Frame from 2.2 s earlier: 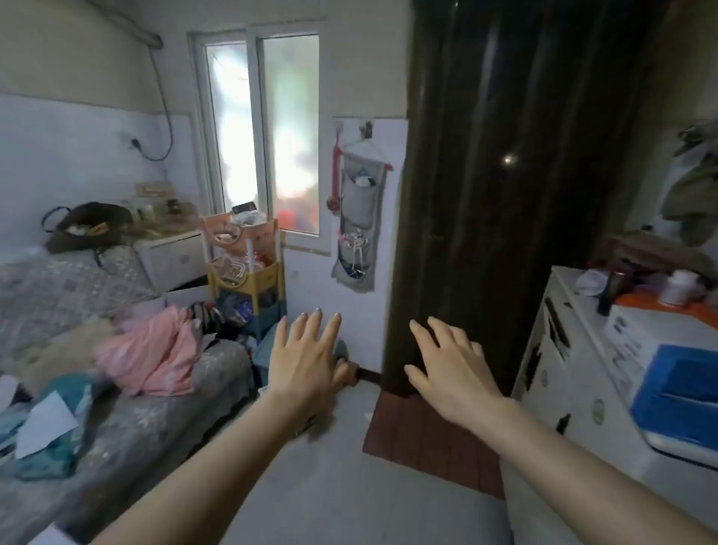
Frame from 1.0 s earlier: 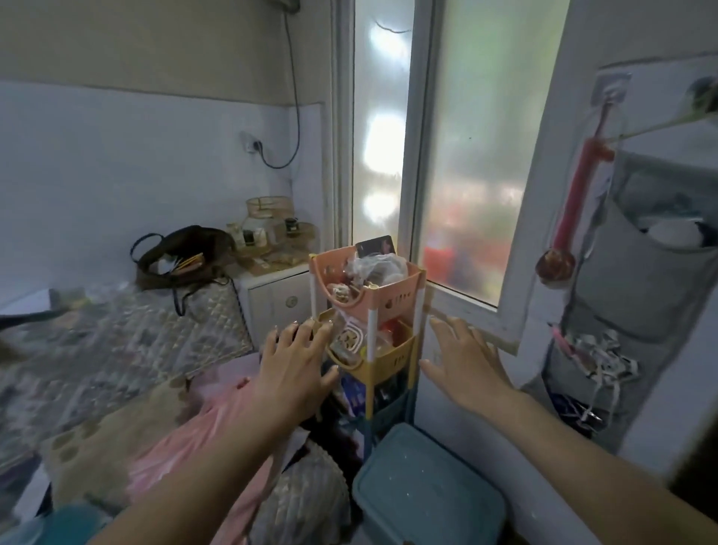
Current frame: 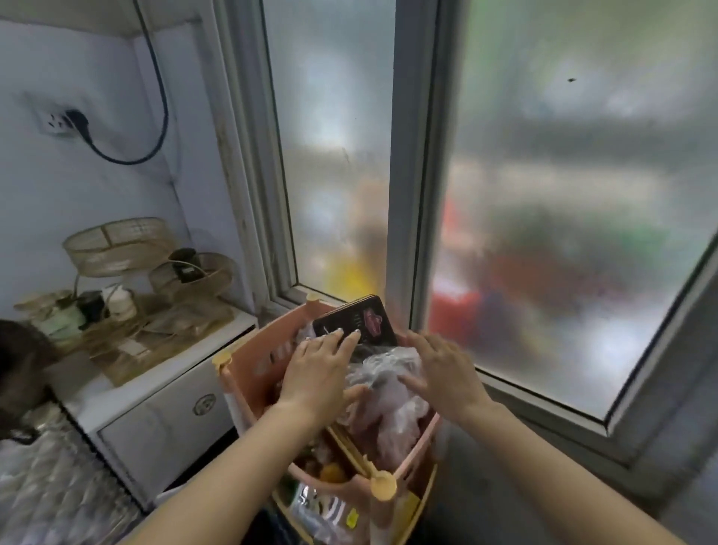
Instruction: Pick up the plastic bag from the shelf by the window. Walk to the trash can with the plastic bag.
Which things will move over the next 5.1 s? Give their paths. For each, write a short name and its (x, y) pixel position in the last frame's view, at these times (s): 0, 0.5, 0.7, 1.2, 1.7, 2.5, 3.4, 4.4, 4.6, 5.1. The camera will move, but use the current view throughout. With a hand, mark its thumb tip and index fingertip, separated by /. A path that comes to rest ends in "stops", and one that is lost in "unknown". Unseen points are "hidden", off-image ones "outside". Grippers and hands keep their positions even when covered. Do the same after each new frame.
clear plastic bag: (387, 399) (384, 399) (375, 391) outside hidden hidden hidden hidden hidden hidden
left hand: (373, 380)/(357, 321) (382, 357)/(368, 324) (368, 350)/(359, 323) (516, 511)/(526, 414) unknown
right hand: (396, 373)/(403, 329) (393, 354)/(394, 343) (389, 344)/(391, 335) (567, 493)/(577, 469) unknown

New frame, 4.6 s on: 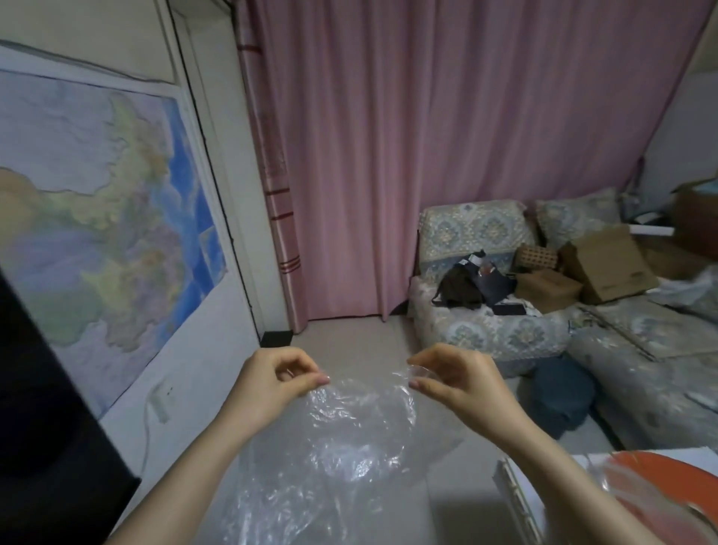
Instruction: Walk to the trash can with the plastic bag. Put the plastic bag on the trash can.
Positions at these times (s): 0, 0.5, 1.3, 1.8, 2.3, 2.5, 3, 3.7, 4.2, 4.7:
clear plastic bag: (337, 458) (366, 285) (339, 228) (324, 214) (304, 224) (298, 228) (288, 248) (298, 296) (305, 326) (311, 357)
left hand: (331, 380)/(322, 381) (358, 253)/(352, 252) (329, 211)/(329, 211) (315, 204)/(314, 204) (297, 215)/(284, 215) (280, 225)/(251, 222) (272, 250)/(264, 254) (285, 310)/(276, 311) (298, 336)/(283, 344) (301, 364)/(286, 372)
right hand: (407, 382)/(409, 365) (392, 250)/(394, 249) (344, 208)/(344, 205) (315, 197)/(316, 192) (295, 212)/(295, 207) (289, 213)/(288, 211) (279, 227)/(278, 226) (292, 279)/(287, 282) (289, 309)/(295, 315) (295, 351)/(295, 344)

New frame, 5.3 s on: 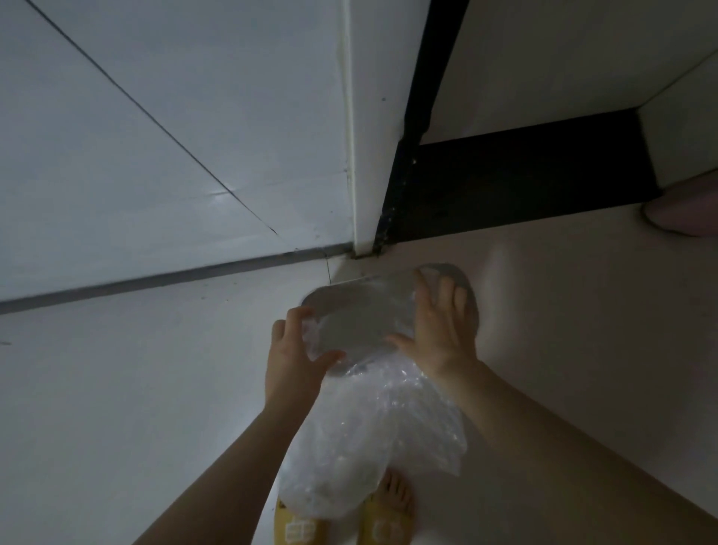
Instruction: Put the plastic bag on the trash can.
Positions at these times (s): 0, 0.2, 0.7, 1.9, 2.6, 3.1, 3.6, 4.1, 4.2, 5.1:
clear plastic bag: (376, 405) (374, 406) (381, 398) (378, 380) (365, 364) (365, 352) (380, 333) (371, 326) (366, 327) (353, 318)
left hand: (343, 350)/(314, 311) (348, 333)/(306, 295) (341, 393)/(309, 344) (322, 336)/(312, 320) (307, 367)/(298, 355) (323, 348)/(303, 302) (326, 328)/(317, 324) (335, 318)/(315, 288) (329, 331)/(301, 286) (315, 314)/(303, 301)
right hand: (383, 331)/(418, 267) (393, 329)/(416, 289) (424, 303)/(437, 270) (432, 317)/(428, 298) (423, 371)/(419, 355) (425, 320)/(426, 322) (440, 301)/(440, 305) (412, 309)/(419, 275) (397, 304)/(404, 268) (362, 291)/(362, 265)

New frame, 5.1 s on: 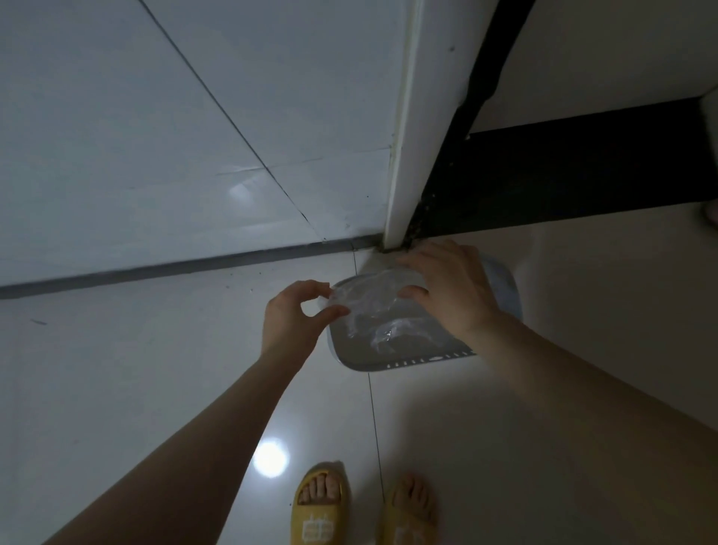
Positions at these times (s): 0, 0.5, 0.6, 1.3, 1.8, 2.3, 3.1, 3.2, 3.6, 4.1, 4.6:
clear plastic bag: (387, 311) (394, 303) (394, 303) (432, 316) (427, 312) (431, 307) (454, 305) (456, 304) (447, 305) (438, 312) (441, 318)
left hand: (347, 305)/(334, 291) (335, 257)/(333, 265) (337, 260)/(336, 268) (413, 279)/(417, 251) (423, 251)/(411, 253) (444, 239)/(436, 245) (464, 314)/(467, 292) (453, 326)/(459, 311) (504, 365)/(488, 345) (457, 405)/(464, 391) (421, 464)/(440, 407)
right hand: (398, 283)/(398, 255) (406, 238)/(406, 246) (403, 246)/(407, 250) (495, 275)/(504, 269) (497, 267)/(500, 269) (513, 260)/(516, 264) (505, 309)/(504, 297) (516, 313)/(518, 311) (502, 328)/(504, 326) (505, 368)/(512, 369) (514, 367)/(524, 333)

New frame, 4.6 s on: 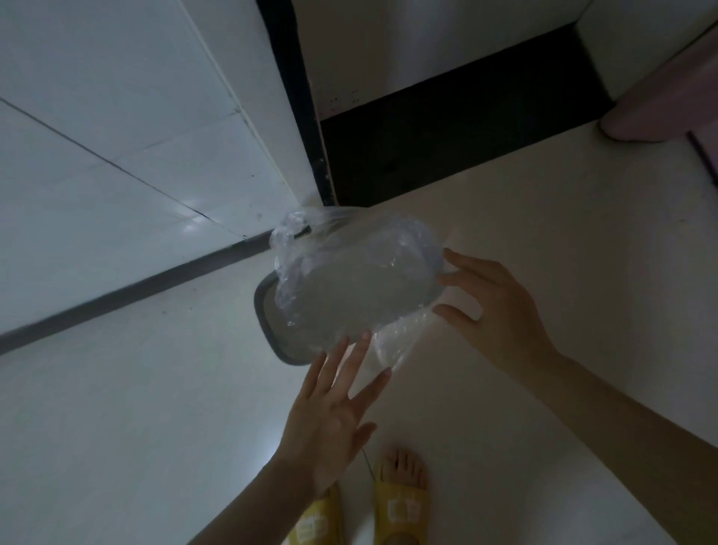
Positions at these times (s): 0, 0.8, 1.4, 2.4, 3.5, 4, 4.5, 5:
clear plastic bag: (359, 281) (345, 289) (337, 293) (329, 283) (333, 310) (328, 304) (354, 289) (367, 285)
left hand: (374, 430)/(382, 369) (336, 331)/(295, 245) (329, 353)/(293, 251) (253, 341)/(218, 309) (212, 240)/(211, 251) (151, 261)/(163, 263) (358, 212)/(358, 185) (399, 188)/(393, 196)
right hand: (435, 309)/(436, 274) (389, 320)/(369, 230) (373, 321)/(343, 232) (314, 369)/(314, 307) (355, 416)/(351, 422) (336, 439)/(327, 398) (429, 264)/(450, 246) (460, 262)/(460, 266)

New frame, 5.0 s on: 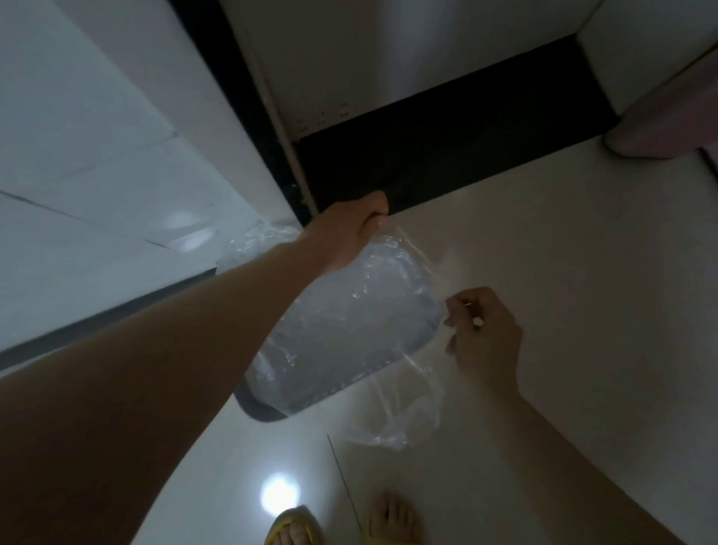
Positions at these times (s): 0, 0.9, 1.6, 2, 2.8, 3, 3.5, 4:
clear plastic bag: (348, 326) (340, 335) (311, 340) (317, 338) (311, 347) (317, 339) (312, 330) (311, 331)
left hand: (384, 215)/(378, 224) (270, 288)/(276, 252) (180, 318)/(185, 325) (198, 352)/(204, 357) (331, 418)/(270, 297) (315, 408)/(239, 304) (281, 415)/(213, 305) (279, 409)/(234, 281)
right hand: (455, 299)/(454, 305) (438, 347)/(442, 341) (294, 427)/(295, 442) (333, 432)/(320, 447) (362, 401)/(311, 269) (391, 377)/(352, 250) (391, 386)/(363, 253) (388, 381)/(342, 248)

